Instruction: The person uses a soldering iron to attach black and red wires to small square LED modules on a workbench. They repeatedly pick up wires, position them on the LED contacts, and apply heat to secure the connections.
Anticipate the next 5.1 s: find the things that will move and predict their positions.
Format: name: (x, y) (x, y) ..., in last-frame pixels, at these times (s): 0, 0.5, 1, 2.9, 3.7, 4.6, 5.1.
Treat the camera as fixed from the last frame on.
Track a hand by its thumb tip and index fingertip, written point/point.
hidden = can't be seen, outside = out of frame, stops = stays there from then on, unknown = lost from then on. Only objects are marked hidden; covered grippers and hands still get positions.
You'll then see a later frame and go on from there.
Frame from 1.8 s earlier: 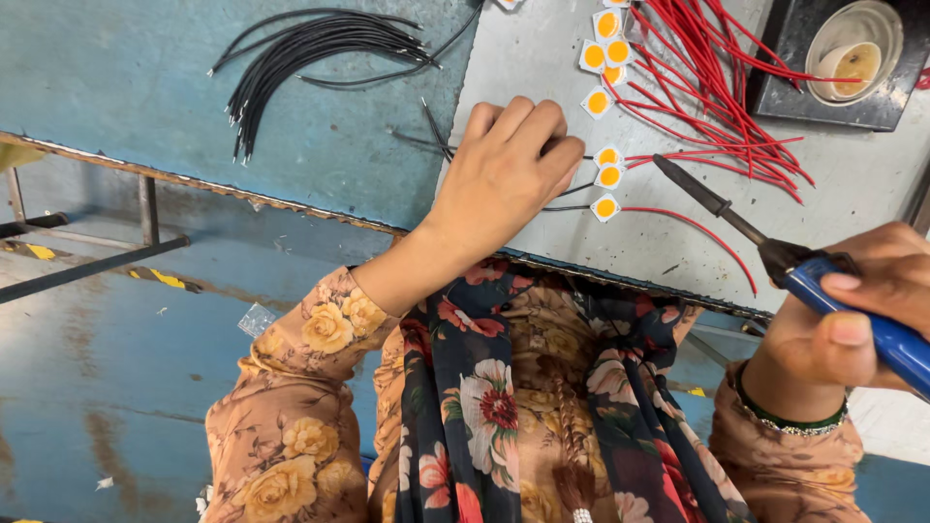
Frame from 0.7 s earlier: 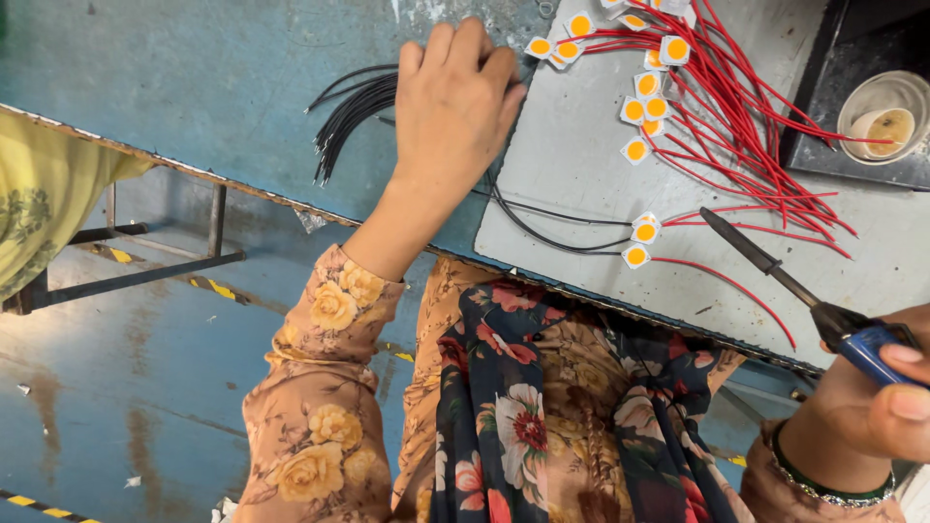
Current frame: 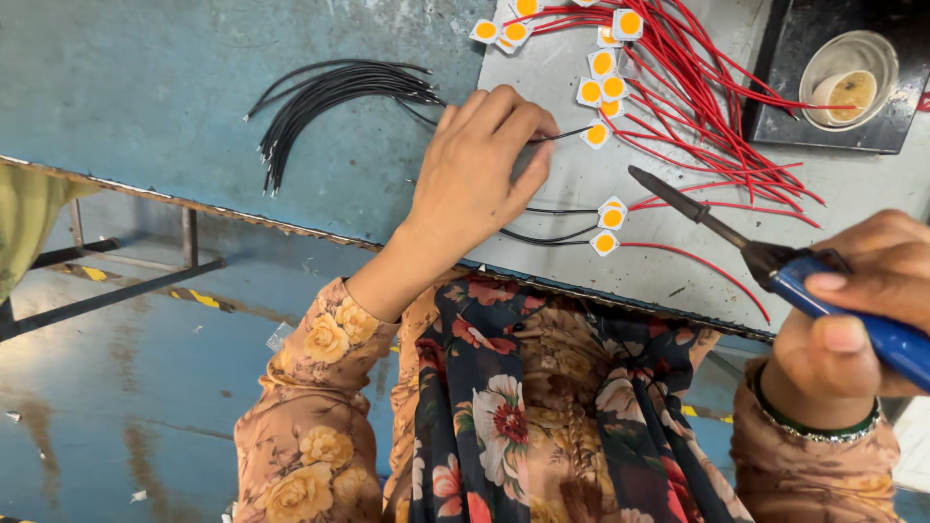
blue-handled soldering iron: (779, 269) (745, 213) (719, 194) (704, 190) (699, 193) (691, 191) (854, 231)
right hand: (847, 320)/(833, 283) (785, 237)/(779, 204) (724, 215)/(732, 183) (710, 202)/(728, 177) (705, 210)/(723, 184) (697, 205)/(713, 179) outside/(897, 248)

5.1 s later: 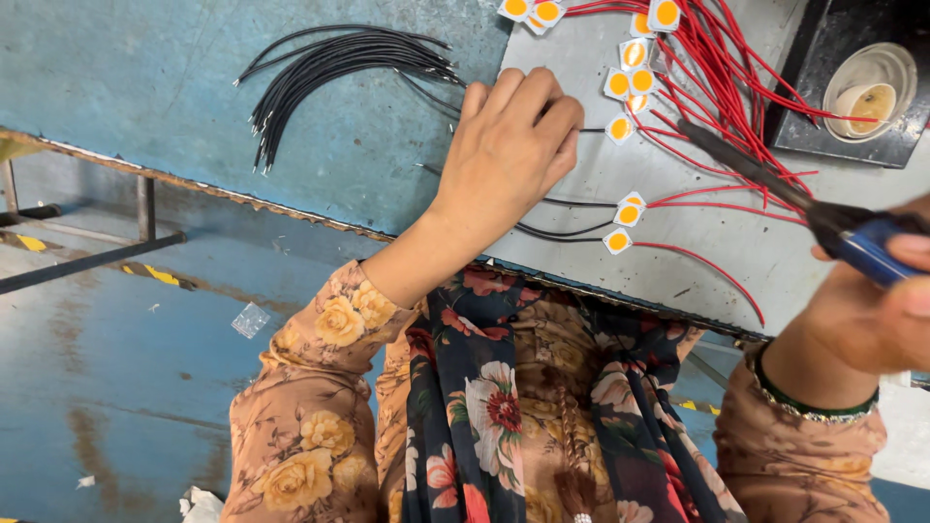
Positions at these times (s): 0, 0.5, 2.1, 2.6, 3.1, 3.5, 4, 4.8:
blue-handled soldering iron: (846, 235) (882, 296) (890, 263) (871, 285) (855, 304) (851, 293) (856, 289) (858, 284)
square LED module with red lead: (619, 128) (621, 172) hidden hidden hidden hidden hidden hidden
square LED module with red lead: hidden hidden hidden hidden hidden (599, 144) (590, 130) (600, 116)
short black wire: (496, 129) (513, 183) hidden hidden hidden hidden hidden hidden
left hand: (570, 137)/(569, 126) (549, 239)/(555, 179) unknown
right hand: outside/(885, 253) outside/(902, 320) outside/(911, 316) outside/(899, 317) (928, 361)/(919, 320) outside/(871, 315) outside/(874, 329) outside/(874, 332)

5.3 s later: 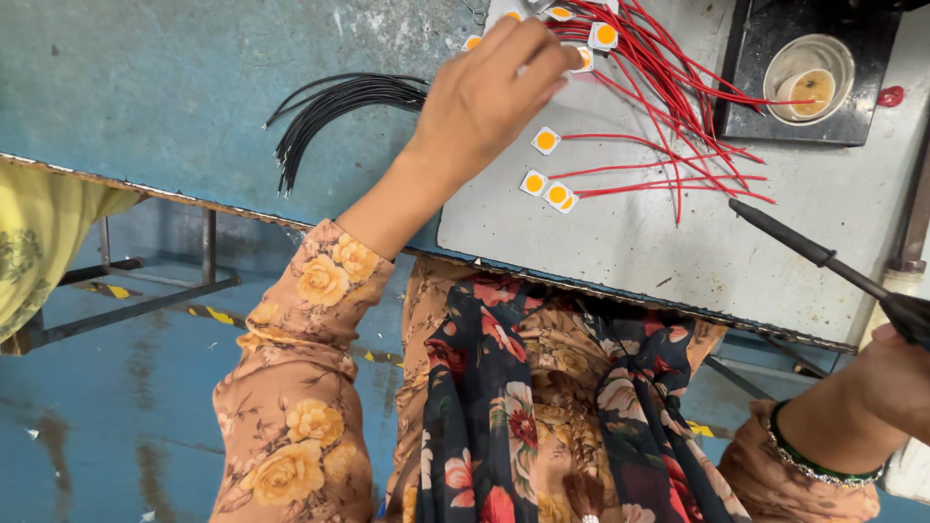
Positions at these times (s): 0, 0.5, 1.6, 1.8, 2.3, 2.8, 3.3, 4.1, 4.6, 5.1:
blue-handled soldering iron: (875, 289) (872, 289) (864, 288) (870, 293) (875, 292) (866, 283) (855, 298) (789, 314) (732, 300) (672, 292)
square LED module with red lead: (580, 60) (555, 102) stops
square LED module with red lead: (535, 183) (535, 183) (532, 160) (531, 156) (542, 166) stops
square LED module with red lead: (567, 202) (567, 202) (566, 191) (565, 217) (580, 222) stops
short black wire: hidden hidden hidden hidden hidden hidden (447, 201) (478, 239) stops
left hand: (551, 91)/(564, 66) (534, 158)/(534, 133) (554, 208)/(558, 170) (565, 227)/(560, 196) (460, 160)/(452, 134) (400, 104)/(392, 86) (486, 210)/(482, 202) (533, 250)/(530, 240) (541, 250)/(540, 234) (537, 238)/(533, 230)
right hand: outside/(901, 341) outside/(897, 343) outside/(900, 344) outside/(899, 345) outside/(898, 347) outside/(906, 342) (928, 370)/(892, 352) (865, 364)/(839, 340) (777, 323)/(779, 315) (674, 323)/(699, 296)

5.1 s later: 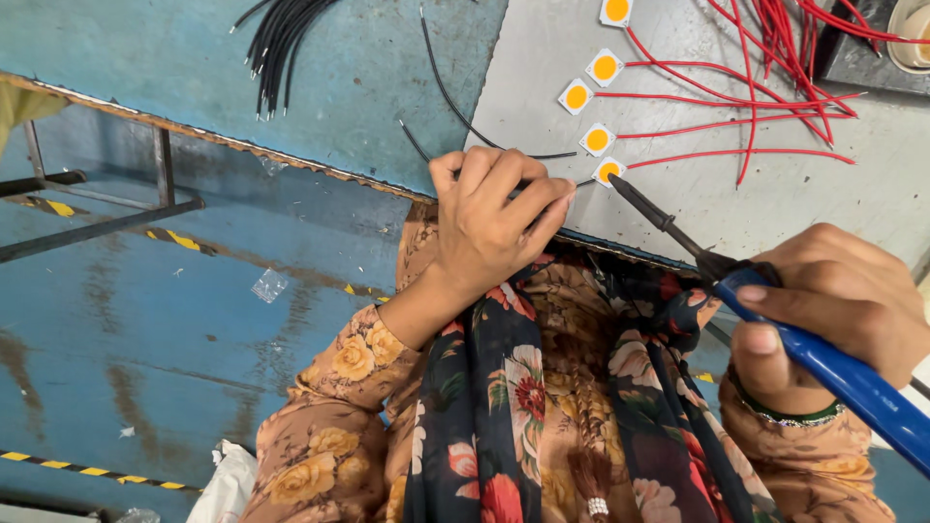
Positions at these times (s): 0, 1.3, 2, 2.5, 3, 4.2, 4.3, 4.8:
blue-handled soldering iron: (741, 283) (712, 286) (727, 278) (708, 280) (755, 295) (744, 250) (736, 241) (717, 226)
left hand: (565, 196)/(563, 187) (567, 193)/(557, 193) (565, 191)/(554, 191) (567, 191)/(554, 190) (565, 188)/(553, 185) (548, 149)/(537, 143) stops
right hand: (746, 325)/(769, 288) (701, 311)/(719, 282) (737, 308)/(755, 274) (700, 307)/(721, 279) (771, 346)/(792, 297) (778, 275)/(783, 244) (764, 268)/(772, 234) (727, 238)/(738, 224)

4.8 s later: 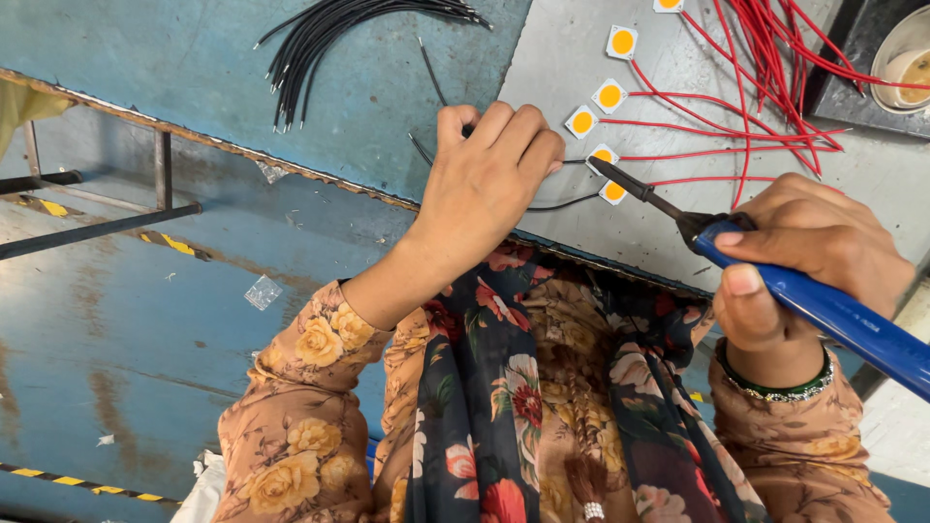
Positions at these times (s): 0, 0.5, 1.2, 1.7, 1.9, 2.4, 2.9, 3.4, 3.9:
blue-handled soldering iron: (722, 241) (699, 250) (718, 242) (700, 243) (691, 252) (721, 256) (811, 274) (826, 273) (828, 281)
short black wire: (477, 139) (475, 137) (481, 130) (483, 125) (482, 127) (483, 124) (534, 177) stops
left hand: (557, 161)/(549, 156) (553, 163)/(549, 153) (540, 159)/(551, 140) (540, 158)/(554, 138) (541, 158)/(556, 135) (541, 155)/(559, 131) (517, 126)/(514, 98) (387, 29)/outside (418, 12)/outside
right hand: (733, 253)/(741, 240) (699, 262)/(712, 245) (727, 256)/(743, 236) (699, 254)/(719, 239) (690, 262)/(707, 244) (737, 274)/(744, 250) (866, 314)/(853, 289) (894, 314)/(871, 292) (893, 322)/(871, 291)

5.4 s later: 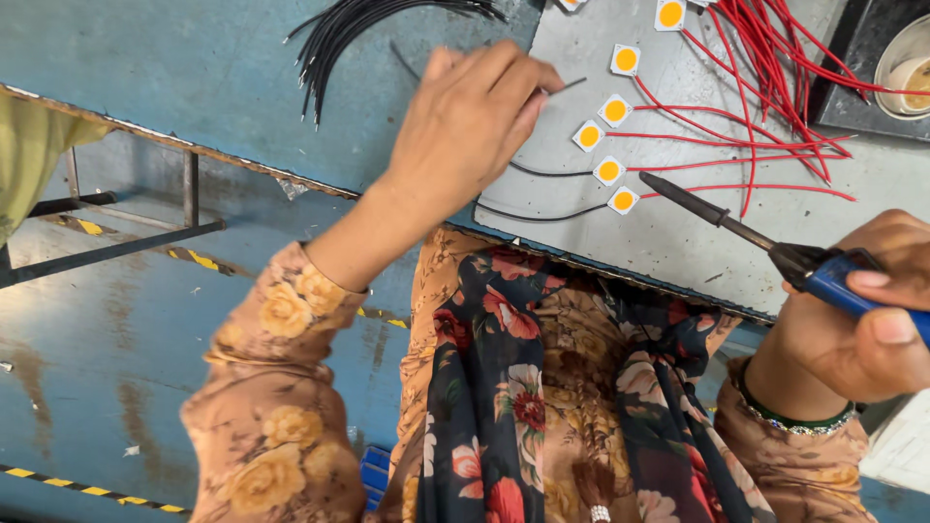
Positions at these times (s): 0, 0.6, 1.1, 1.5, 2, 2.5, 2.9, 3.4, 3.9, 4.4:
blue-handled soldering iron: (817, 272) (769, 236) (743, 231) (722, 223) (698, 220) (669, 234) (694, 222) (678, 222) (764, 251) (823, 256)
short black wire: (487, 99) (471, 124) (473, 125) (473, 126) (471, 127) (468, 127) (468, 126) (470, 126) (469, 129) (477, 136)
left hand: (535, 107)/(539, 93) (543, 149)/(545, 135) (543, 155)/(547, 139) (543, 154)/(545, 138) (543, 153)/(543, 137) (545, 151)/(538, 137) (544, 150)/(538, 136) (544, 150)/(539, 137) (544, 148)/(539, 136) (550, 163)/(546, 150)
right hand: (887, 315)/(860, 285) (814, 265)/(810, 245) (767, 255)/(757, 220) (740, 245)/(739, 215) (711, 232)/(722, 213) (667, 257)/(689, 230) (719, 248)/(728, 215) (681, 245)/(701, 222) (790, 281)/(794, 257) (876, 300)/(858, 270)

